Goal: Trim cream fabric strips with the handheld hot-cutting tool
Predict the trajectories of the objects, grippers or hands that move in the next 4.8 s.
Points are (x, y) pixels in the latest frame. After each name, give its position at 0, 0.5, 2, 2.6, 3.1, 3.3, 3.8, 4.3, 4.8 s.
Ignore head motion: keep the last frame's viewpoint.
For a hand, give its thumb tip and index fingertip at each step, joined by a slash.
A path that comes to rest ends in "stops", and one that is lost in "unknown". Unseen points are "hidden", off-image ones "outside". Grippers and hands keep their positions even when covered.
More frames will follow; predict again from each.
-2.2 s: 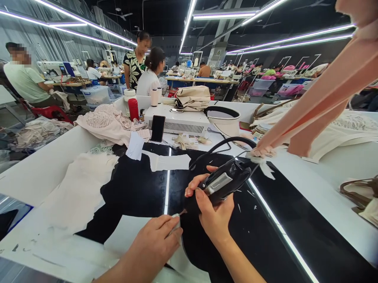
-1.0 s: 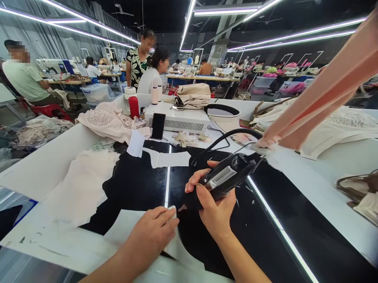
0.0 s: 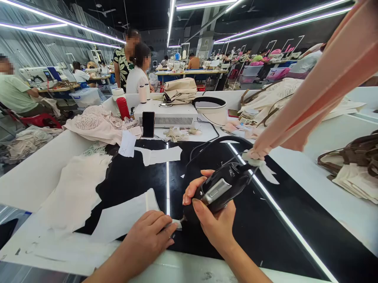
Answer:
black handheld hot-cutting tool: (219, 189) (217, 190) (223, 197) (228, 197) (229, 196) (228, 192) (206, 184) (215, 186) (211, 194)
left hand: (175, 236)/(177, 225) (173, 235)/(175, 223) (168, 239)/(171, 228) (168, 234)/(169, 224) (169, 229)/(171, 222) (170, 230)/(171, 222) (169, 230)/(172, 221) (168, 229)/(171, 222) (166, 228)/(172, 221)
right hand: (190, 195)/(202, 175) (189, 194)/(201, 174) (194, 200)/(205, 181) (199, 200)/(207, 181) (200, 199)/(207, 181) (197, 193)/(206, 177) (181, 187)/(191, 172) (189, 187)/(200, 173) (185, 198)/(195, 180)

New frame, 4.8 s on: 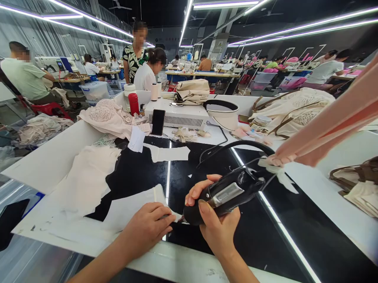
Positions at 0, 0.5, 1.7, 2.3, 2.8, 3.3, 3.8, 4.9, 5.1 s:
black handheld hot-cutting tool: (226, 194) (222, 195) (234, 195) (231, 187) (221, 185) (213, 182) (205, 182) (214, 184) (212, 184)
cream fabric strip: (136, 204) (135, 204) (135, 203) (166, 216) (153, 230) (149, 230) stops
left hand: (171, 224)/(177, 218) (171, 224)/(177, 217) (168, 223)/(174, 216) (159, 220)/(163, 225) (167, 227)/(176, 211) (162, 226)/(172, 210) (163, 226)/(180, 207) (163, 228)/(169, 214) (164, 228)/(169, 214)
right hand: (198, 196)/(209, 179) (196, 196)/(207, 180) (204, 195)/(216, 182) (202, 186)/(216, 174) (196, 186)/(205, 178) (190, 185)/(199, 178) (184, 186)/(193, 181) (189, 187)/(200, 179) (187, 187)/(198, 180)

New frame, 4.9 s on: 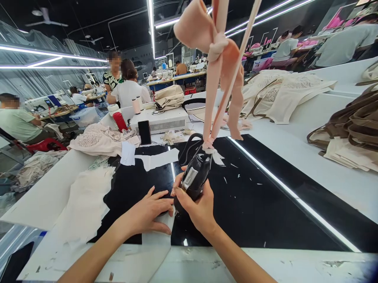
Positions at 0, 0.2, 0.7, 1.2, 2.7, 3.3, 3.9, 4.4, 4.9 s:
black handheld hot-cutting tool: (194, 178) (193, 178) (193, 178) (195, 177) (190, 186) (190, 183) (192, 184) (206, 187) (191, 171)
cream fabric strip: (155, 243) (155, 243) (153, 244) (153, 245) (154, 246) (156, 246) (159, 229) (160, 230) (160, 232)
left hand: (169, 235)/(171, 219) (170, 236)/(172, 219) (168, 235)/(170, 219) (169, 236)/(173, 218) (168, 236)/(179, 206) (159, 221)/(161, 216) (153, 222)/(163, 219) (159, 210)/(165, 208) (159, 213)/(164, 210)
right hand: (174, 185)/(182, 176) (173, 186)/(181, 177) (172, 185)/(180, 177) (174, 184)/(181, 175) (169, 196)/(176, 179) (167, 195)/(178, 177) (170, 193)/(180, 178) (183, 193)/(192, 172) (172, 179)/(182, 161)

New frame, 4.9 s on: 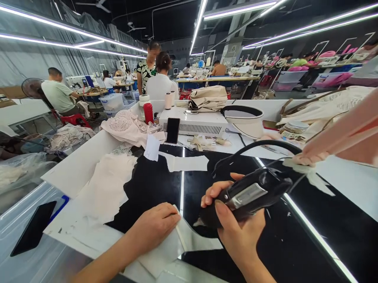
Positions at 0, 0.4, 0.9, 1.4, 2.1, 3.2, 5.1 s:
black handheld hot-cutting tool: (246, 197) (217, 178) (215, 181) (220, 185) (229, 193) (257, 206) (239, 201)
cream fabric strip: (174, 242) (174, 240) (174, 241) (174, 239) (183, 239) (185, 239) (172, 218)
left hand: (177, 221)/(182, 220) (175, 220)/(181, 221) (175, 221)/(181, 221) (175, 222)/(180, 221) (179, 231)/(184, 230) (179, 233)/(185, 231) (188, 240)/(195, 238)
right hand: (215, 196)/(231, 178) (192, 181)/(207, 166) (192, 181)/(206, 168) (195, 185)/(209, 172) (198, 192)/(215, 181) (216, 202)/(237, 186) (208, 198)/(222, 187)

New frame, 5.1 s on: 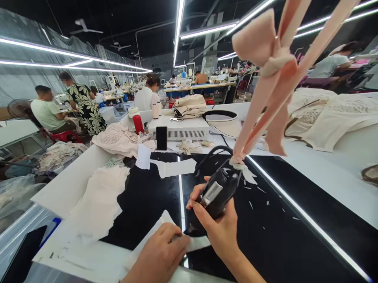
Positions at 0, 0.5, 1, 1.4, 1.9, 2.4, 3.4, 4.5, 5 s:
black handheld hot-cutting tool: (215, 195) (226, 184) (237, 173) (247, 164) stops
cream fabric strip: (164, 222) (165, 207) (167, 193) (172, 167) (177, 169) (177, 169) (173, 168) stops
cream fabric strip: hidden hidden hidden hidden hidden hidden (114, 192) (108, 196) (148, 225)

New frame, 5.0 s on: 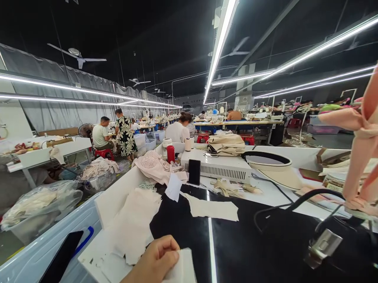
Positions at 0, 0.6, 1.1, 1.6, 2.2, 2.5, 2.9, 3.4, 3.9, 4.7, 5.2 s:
black handheld hot-cutting tool: (328, 248) (328, 248) (328, 248) (328, 248) (328, 248) (328, 248) (328, 248) (328, 248) (280, 230) outside (285, 278)
cream fabric strip: (182, 269) (180, 280) (177, 269) (181, 276) (200, 270) (204, 277) (205, 276) (204, 274) (202, 274) (198, 272) (197, 270)
left hand: (181, 254)/(174, 261) (183, 243)/(176, 259) (187, 239)/(179, 257) (187, 239)/(179, 256) outside/(201, 273) outside outside outside outside outside outside

